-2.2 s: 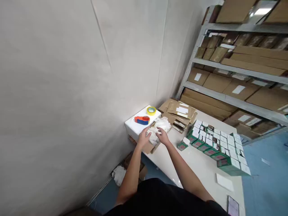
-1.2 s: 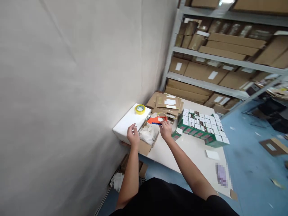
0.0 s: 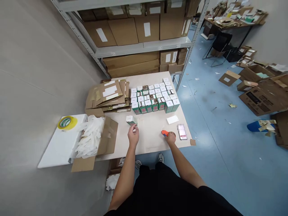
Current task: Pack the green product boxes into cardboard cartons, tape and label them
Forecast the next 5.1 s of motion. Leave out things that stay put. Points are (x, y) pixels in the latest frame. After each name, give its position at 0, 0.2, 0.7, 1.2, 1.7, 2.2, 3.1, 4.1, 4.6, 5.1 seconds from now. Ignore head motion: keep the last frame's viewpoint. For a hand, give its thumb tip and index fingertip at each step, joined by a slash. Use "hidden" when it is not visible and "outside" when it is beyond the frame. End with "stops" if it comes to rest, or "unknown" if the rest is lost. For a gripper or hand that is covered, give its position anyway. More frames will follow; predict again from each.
orange and blue tape dispenser: (159, 137) (168, 136) stops
small brown cardboard carton: (108, 92) (108, 92) (108, 92) (108, 92) (108, 95) (104, 88) (139, 120) (138, 136) stops
left hand: (136, 127)/(137, 124) (138, 124)/(138, 121) (111, 120)/(109, 114) (95, 100)/(93, 96) (96, 102)/(96, 101) (86, 92)/(87, 92) (122, 127)/(120, 124) (126, 140)/(123, 131) (128, 139)/(128, 129) (124, 134)/(126, 131)

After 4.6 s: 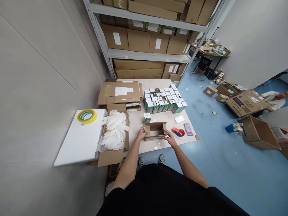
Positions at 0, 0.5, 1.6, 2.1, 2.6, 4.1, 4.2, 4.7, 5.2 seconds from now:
orange and blue tape dispenser: (178, 132) (178, 132) (178, 132) (178, 132) (181, 130) (166, 131) stops
small brown cardboard carton: (155, 130) (155, 130) (156, 131) (154, 137) (159, 133) (160, 135) stops
left hand: (149, 133)/(145, 125) (146, 128)/(146, 126) (151, 129)/(147, 126) (147, 134)/(144, 132) (153, 130)/(149, 127) (155, 131)/(152, 129) (155, 131)/(150, 129) (163, 123)/(162, 128) (165, 120)/(163, 121)

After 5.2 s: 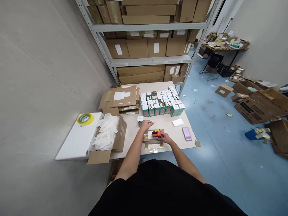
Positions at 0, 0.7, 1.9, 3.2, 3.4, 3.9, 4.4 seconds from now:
left hand: (154, 123)/(153, 125) (149, 125)/(148, 124) (142, 126)/(142, 127) (144, 134)/(144, 136) (145, 135)/(144, 135) (147, 139)/(147, 130) (147, 139)/(146, 130)

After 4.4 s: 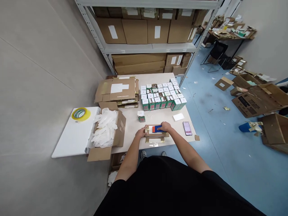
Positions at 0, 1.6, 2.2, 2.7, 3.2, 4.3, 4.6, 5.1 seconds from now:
orange and blue tape dispenser: (158, 129) (179, 130) (180, 132) stops
small brown cardboard carton: (156, 133) (156, 131) (155, 131) (156, 132) (159, 126) (161, 127) stops
left hand: (147, 134)/(146, 125) (148, 134)/(145, 125) (151, 129)/(144, 125) (149, 128)/(147, 128) (150, 127)/(148, 124) (151, 133)/(151, 133) (156, 128)/(154, 126) (157, 137)/(155, 133)
right hand: (157, 130)/(161, 128) (175, 132)/(175, 131) (162, 128)/(163, 131) (163, 129)/(163, 131) (168, 127)/(169, 126) (174, 132)/(176, 126) (168, 128)/(170, 123) (168, 133)/(169, 125)

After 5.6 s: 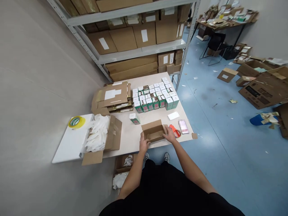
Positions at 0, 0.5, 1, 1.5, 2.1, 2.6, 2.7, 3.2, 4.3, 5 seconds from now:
small brown cardboard carton: (154, 133) (140, 140) (128, 144) (128, 146) (136, 137) (153, 129) (152, 128) (151, 131) stops
white packing paper strip: hidden hidden hidden (112, 126) (129, 124) (154, 133) (151, 131) stops
left hand: (150, 142)/(149, 141) (137, 153)/(137, 152) (125, 157)/(125, 156) (124, 158)/(125, 157) (132, 149)/(133, 148) (146, 139)/(147, 136) (147, 138)/(148, 134) (142, 133)/(143, 130) (126, 119)/(125, 115) (125, 118)/(125, 115)
right hand: (163, 134)/(165, 126) (143, 134)/(143, 127) (109, 140)/(107, 130) (105, 133)/(103, 134) (127, 130)/(127, 130) (157, 128)/(156, 124) (159, 127)/(157, 123) (147, 122)/(146, 119) (128, 119)/(130, 118) (141, 116)/(143, 113)

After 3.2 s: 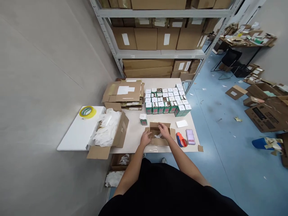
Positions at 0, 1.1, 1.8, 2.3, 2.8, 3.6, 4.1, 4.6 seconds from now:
small brown cardboard carton: (159, 135) (158, 134) (158, 134) (158, 134) (159, 132) (142, 144) (133, 142) (133, 143)
green and white product box: (143, 119) (141, 122) (149, 118) (159, 131) (141, 140) stops
left hand: (150, 136)/(151, 132) (136, 118)/(135, 114) (137, 117)/(137, 114) (152, 131)/(149, 126) (156, 140)/(154, 136) (141, 153)/(142, 152) (131, 153)/(132, 151) (129, 153)/(131, 152)
right hand: (159, 126)/(157, 122) (139, 118)/(140, 117) (154, 118)/(155, 115) (168, 130)/(171, 126) (171, 137)/(171, 130) (142, 139)/(140, 133) (120, 129)/(115, 123) (116, 124)/(115, 125)

